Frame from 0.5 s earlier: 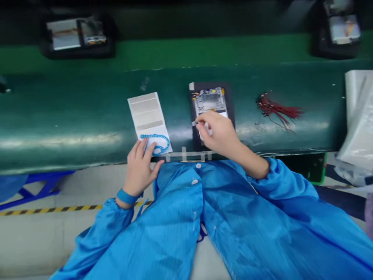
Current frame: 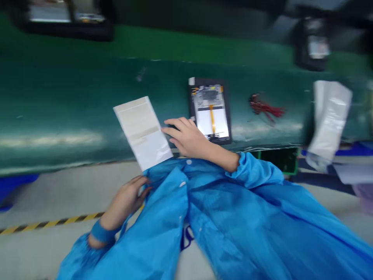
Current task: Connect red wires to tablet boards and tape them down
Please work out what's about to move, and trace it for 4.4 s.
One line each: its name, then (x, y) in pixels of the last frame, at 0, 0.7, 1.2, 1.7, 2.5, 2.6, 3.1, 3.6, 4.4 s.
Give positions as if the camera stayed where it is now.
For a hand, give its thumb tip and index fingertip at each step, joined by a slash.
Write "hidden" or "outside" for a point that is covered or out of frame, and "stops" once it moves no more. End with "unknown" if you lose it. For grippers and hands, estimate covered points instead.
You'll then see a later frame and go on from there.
white sheet of tape strips: (143, 133) (159, 120) (159, 120) (159, 120) (159, 120) (159, 120) (159, 120) (160, 124) (159, 143)
thin red wire: hidden (250, 112) (226, 125) (215, 135) (217, 136) (217, 136) (221, 136) (234, 127) (234, 127)
left hand: (149, 186)/(151, 185) (233, 126)/(232, 129) (241, 122)/(231, 126) (201, 138)/(203, 135) (211, 147)/(219, 141) (211, 147)/(220, 141) (221, 144)/(223, 142) (163, 163)/(164, 162) (167, 161)/(144, 140)
right hand: (178, 136)/(168, 129) (252, 119)/(249, 120) (235, 125)/(230, 128) (225, 135)/(224, 139) (223, 138)/(221, 142) (223, 138)/(221, 142) (226, 136)/(224, 138) (192, 152)/(184, 145) (171, 146)/(168, 149)

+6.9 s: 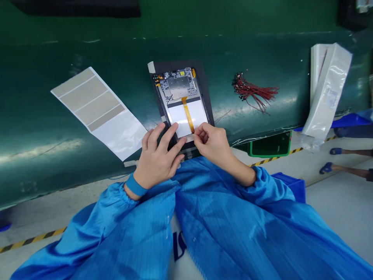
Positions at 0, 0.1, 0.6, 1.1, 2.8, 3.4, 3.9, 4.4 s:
open tablet on black tray: outside outside outside outside outside (179, 92) (181, 103) (181, 103)
left hand: (182, 156)/(188, 140) (182, 156)/(188, 140) (181, 156)/(187, 140) (181, 155)/(190, 138) outside (158, 35)/(154, 38) unknown
right hand: (196, 137)/(197, 139) (196, 136)/(197, 138) (196, 134)/(200, 136) (207, 130)/(204, 132) outside (195, 130)/(190, 133) (251, 106)/(248, 104) (248, 107)/(249, 109)

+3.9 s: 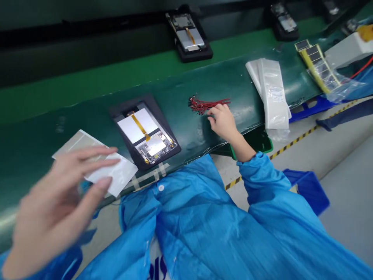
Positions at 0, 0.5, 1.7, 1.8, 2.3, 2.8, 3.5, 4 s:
open tablet on black tray: (146, 135) (146, 135) (146, 135) (146, 135) (146, 135) (146, 135) (151, 129) (147, 124)
thin red wire: hidden hidden (200, 101) (204, 96) (159, 139) (159, 151) hidden hidden
right hand: (209, 119)/(206, 118) (206, 121)/(207, 122) (198, 94)/(200, 96) (193, 92)/(197, 93) (156, 141)/(161, 138) (168, 150)/(170, 152) (173, 152)/(181, 156) (131, 94)/(135, 94)

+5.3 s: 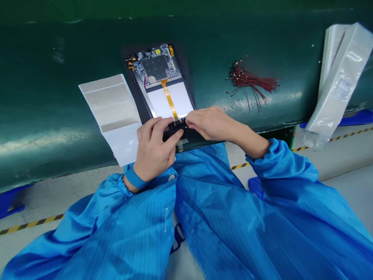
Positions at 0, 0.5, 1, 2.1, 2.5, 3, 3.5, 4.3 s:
white sheet of tape strips: (115, 119) (115, 119) (115, 119) (115, 119) (115, 119) (115, 119) (116, 126) (69, 146)
thin red wire: (186, 121) (185, 120) (185, 119) (191, 118) (190, 117) (196, 117) stops
left hand: (172, 142)/(183, 132) (176, 139)/(188, 128) (176, 138)/(188, 130) (146, 155)/(152, 142) (178, 139)/(189, 128) (173, 144)/(180, 130) (90, 169)/(98, 160) (56, 165)/(56, 152)
right hand: (190, 125)/(190, 128) (189, 125)/(189, 128) (190, 125)/(189, 127) (197, 119)/(194, 121) (195, 118)/(192, 120) (194, 112)/(189, 104) (145, 164)/(143, 165) (83, 150)/(75, 121)

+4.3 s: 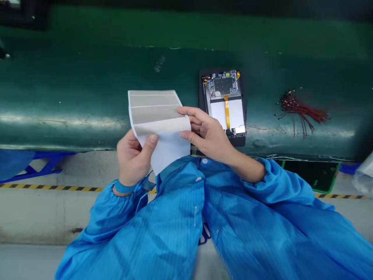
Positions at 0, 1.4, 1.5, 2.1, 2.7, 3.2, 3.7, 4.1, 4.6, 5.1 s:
white sheet of tape strips: (160, 127) (186, 145) (186, 145) (186, 147) (149, 104) (143, 102) stops
grey tape strip: hidden (188, 130) (189, 129) (188, 128) (235, 132) (224, 132) stops
left hand: (158, 137)/(155, 128) (184, 134)/(175, 136) (183, 133)/(174, 135) (183, 132)/(174, 134) (154, 109)/(149, 102) (200, 139)/(203, 123) (214, 147)/(223, 133) (214, 148)/(224, 133) (206, 146)/(215, 129) (211, 147)/(221, 133)
right hand: (181, 130)/(175, 111) (205, 126)/(196, 124) (206, 129)/(196, 123) (203, 135)/(195, 123) (247, 126)/(237, 131) (231, 131)/(231, 132) (230, 131)/(230, 132) (230, 132)/(232, 126) (233, 128)/(237, 126) (230, 131)/(234, 128)

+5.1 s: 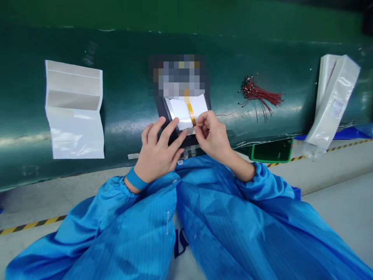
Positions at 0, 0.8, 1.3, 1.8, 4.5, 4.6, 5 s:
left hand: (181, 149)/(187, 133) (183, 149)/(190, 132) (190, 147)/(200, 129) (187, 147)/(196, 128) unknown
right hand: (197, 129)/(199, 126) (196, 128)/(192, 120) (212, 130)/(210, 128) (212, 130)/(210, 133) (260, 96)/(255, 94) (254, 95)/(251, 94) (253, 89)/(249, 92)

